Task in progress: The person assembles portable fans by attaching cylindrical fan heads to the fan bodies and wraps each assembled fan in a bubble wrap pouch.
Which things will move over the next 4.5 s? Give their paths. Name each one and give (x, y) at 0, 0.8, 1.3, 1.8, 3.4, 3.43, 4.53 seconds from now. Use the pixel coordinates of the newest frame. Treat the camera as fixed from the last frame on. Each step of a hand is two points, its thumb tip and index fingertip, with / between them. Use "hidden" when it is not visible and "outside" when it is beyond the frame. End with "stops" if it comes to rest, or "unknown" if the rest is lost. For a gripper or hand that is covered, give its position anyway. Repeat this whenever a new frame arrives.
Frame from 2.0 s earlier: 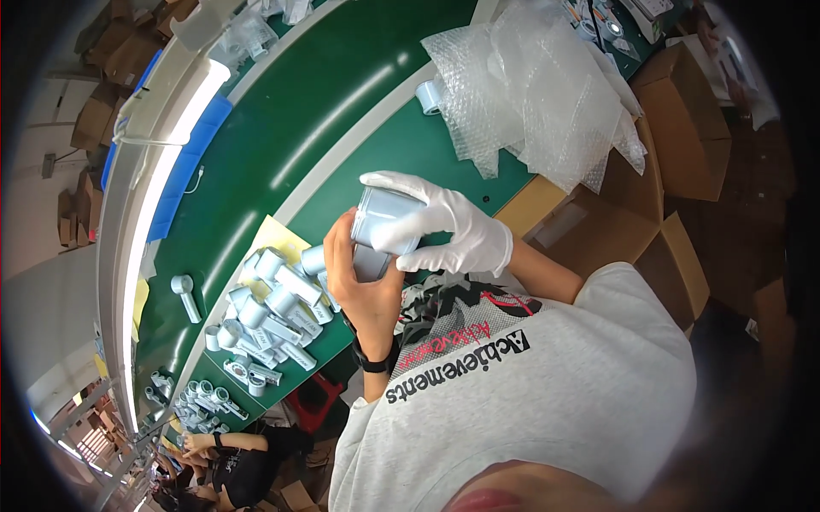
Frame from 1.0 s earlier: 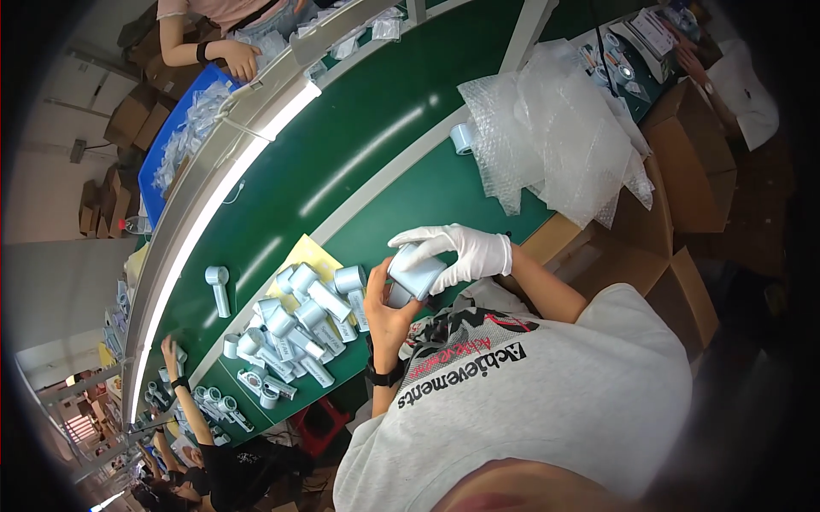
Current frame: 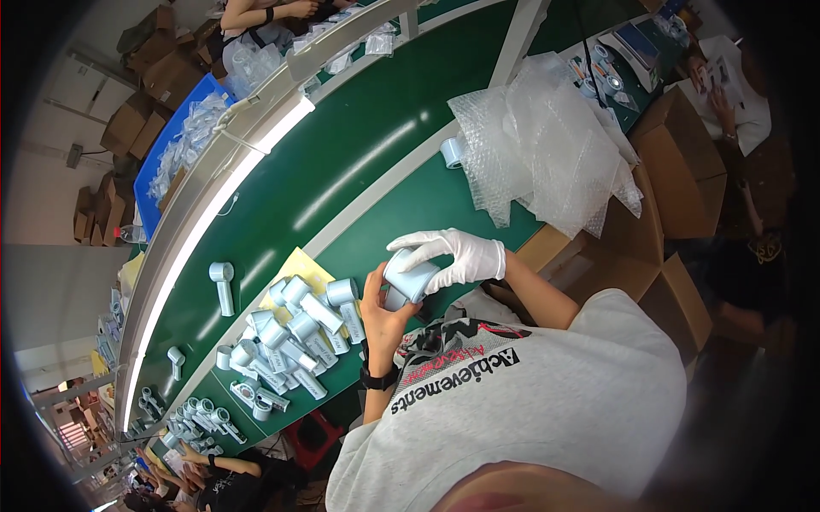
light blue handheld fan: (407, 279) (407, 276) (403, 274) (401, 274) (418, 311) (420, 316) (445, 326)
left hand: (419, 305)/(390, 262) (417, 301)/(391, 262) (415, 298)/(387, 259) (415, 299)/(384, 262) (415, 325)/(403, 289) (416, 327)/(403, 290) (447, 340)/(430, 302)
right hand: (431, 295)/(401, 269) (431, 291)/(402, 271) (427, 284)/(395, 260) (427, 264)/(405, 191) (433, 253)/(423, 210) (436, 291)/(413, 245) (459, 361)/(432, 309)

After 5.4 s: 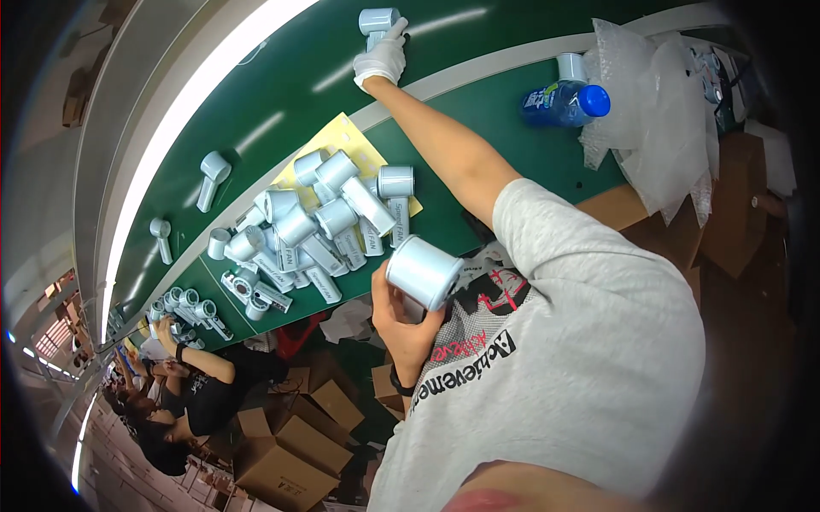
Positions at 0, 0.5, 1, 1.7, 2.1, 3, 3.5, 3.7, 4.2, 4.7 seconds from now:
light blue handheld fan: (419, 279) (457, 208) (512, 237) (550, 333) (564, 336) (433, 294) (423, 257) (422, 244) (400, 221) (427, 205)
light blue handheld fan: (378, 28) (447, 156) stops
blue plastic drink bottle: (561, 105) (561, 105) (595, 109) (603, 138) (603, 138) outside outside outside outside outside
left hand: (443, 298)/(397, 256) (484, 242)/(442, 177) (527, 272)/(497, 211) (534, 341)/(535, 295) (548, 348)/(546, 301) (353, 327)/(433, 230) (352, 257)/(425, 192) (350, 245)/(422, 171) (341, 215)/(397, 151) (379, 180)/(420, 136)
right hand: (362, 61)/(409, 26) (520, 138)/(533, 102) (655, 115)/(650, 105) (575, 351)/(564, 319) (576, 369)/(573, 337) outside unknown

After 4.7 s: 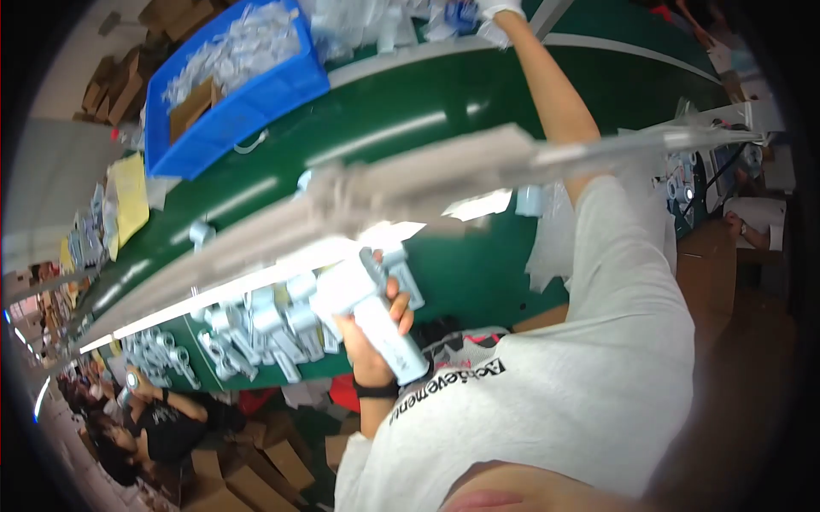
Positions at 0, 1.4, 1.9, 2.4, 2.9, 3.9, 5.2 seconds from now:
light blue handheld fan: (369, 314) (567, 271) (528, 306) (528, 306) (467, 283) (449, 74) hidden
light blue handheld fan: (307, 182) (307, 182) (307, 182) (307, 182) (307, 182) (407, 127) (468, 310)
bubble wrap pouch: hidden hidden (443, 229) (447, 255) (432, 235) (450, 79) hidden
left hand: (336, 289)/(373, 256) (516, 215)/(533, 204) (441, 250)/(435, 241) (444, 255)/(443, 235) (452, 262)/(448, 264) (413, 144)/(393, 107) (471, 335)/(447, 301)
right hand: outside (573, 288)/(547, 278) (531, 327)/(511, 313) (520, 324)/(512, 314) (468, 314)/(478, 287) (461, 131)/(474, 113) (467, 312)/(455, 296)

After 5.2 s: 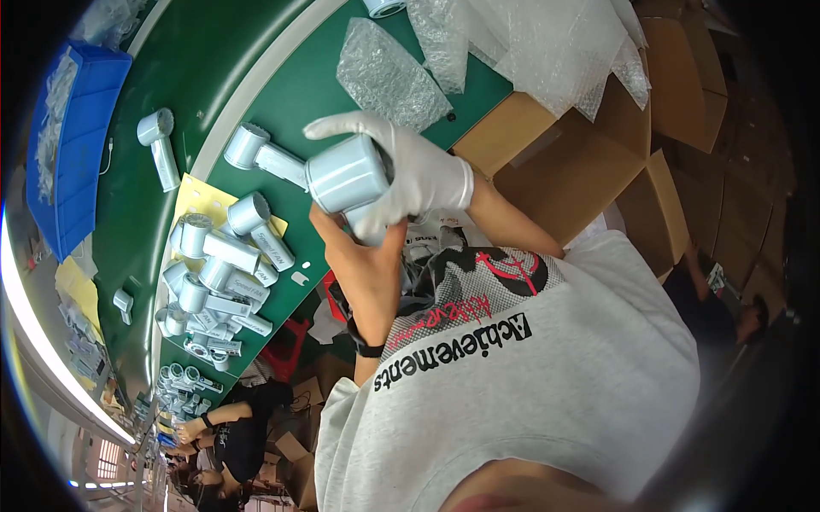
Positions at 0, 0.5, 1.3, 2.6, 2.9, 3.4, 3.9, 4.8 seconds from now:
light blue handheld fan: (351, 183) (370, 236) (357, 142) (396, 85) outside outside hidden hidden
light blue handheld fan: (159, 145) (159, 145) (159, 145) (159, 145) (159, 145) (236, 7) (367, 155) (393, 232)
bubble wrap pouch: (388, 79) (388, 79) (388, 79) (337, 39) outside outside hidden hidden
left hand: (398, 210)/(338, 183) (318, 244)/(327, 190) (280, 131)/(314, 88) (362, 120)/(365, 115) (334, 67)/(332, 51) (242, 33)/(207, 16) (324, 201)/(368, 151) (313, 231)/(338, 173)
right hand: (348, 186)/(325, 173) (364, 239)/(329, 207) (383, 210)/(367, 158) (412, 114)/(402, 109) (334, 9)/(330, 10) (317, 17)/(309, 19) (334, 114)/(311, 86) (393, 235)/(335, 196)

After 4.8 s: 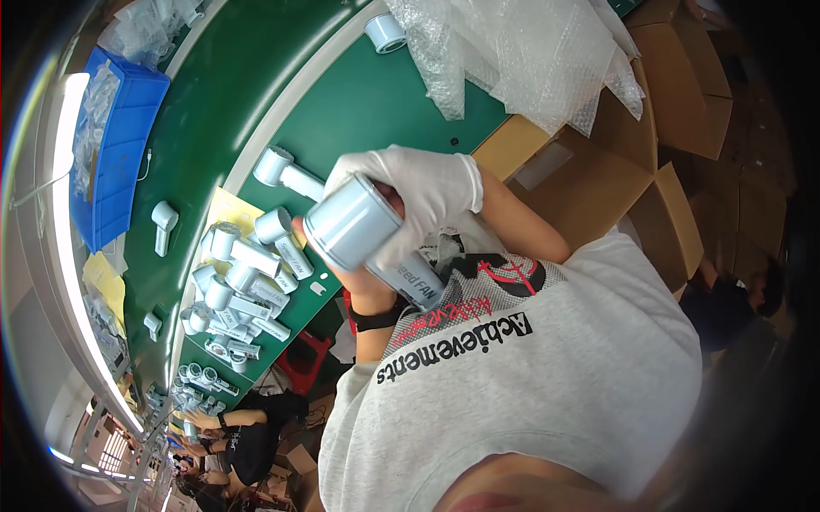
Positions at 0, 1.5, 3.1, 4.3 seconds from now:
light blue handheld fan: (372, 239) (479, 125) (357, 43) outside
light blue handheld fan: (164, 225) (164, 225) (164, 225) (197, 98)
bubble wrap pouch: hidden (423, 55) (341, 106) outside
left hand: (309, 238)/(333, 191) (413, 89)/(399, 78) (355, 152)/(345, 132) (213, 111)/(188, 102)
right hand: (367, 241)/(324, 209) (465, 167)/(429, 158) (357, 72)/(356, 60) (275, 29)/(273, 39)

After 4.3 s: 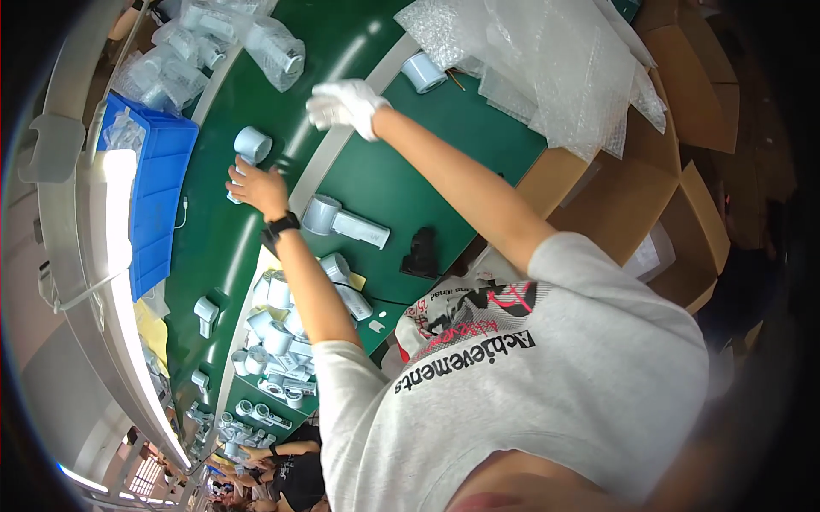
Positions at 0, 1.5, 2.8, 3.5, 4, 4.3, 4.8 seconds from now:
light blue handheld fan: (249, 156) (452, 297) (631, 130) (562, 87) (521, 200) (526, 208) (498, 214)
bubble wrap pouch: hidden hidden hidden (406, 155) (383, 179) (390, 189) (374, 180)
left hand: (261, 166)/(235, 158) (397, 315)/(389, 263) (454, 115)/(463, 108) (412, 187)/(408, 191) (413, 209)/(409, 210) (325, 170)/(325, 168) (415, 209)/(405, 206)
right hand: (318, 85)/(315, 95) (460, 309)/(425, 249) (548, 182)/(526, 166) (517, 103)/(525, 99) (502, 233)/(493, 199) (507, 237)/(498, 205) (498, 240)/(485, 219)

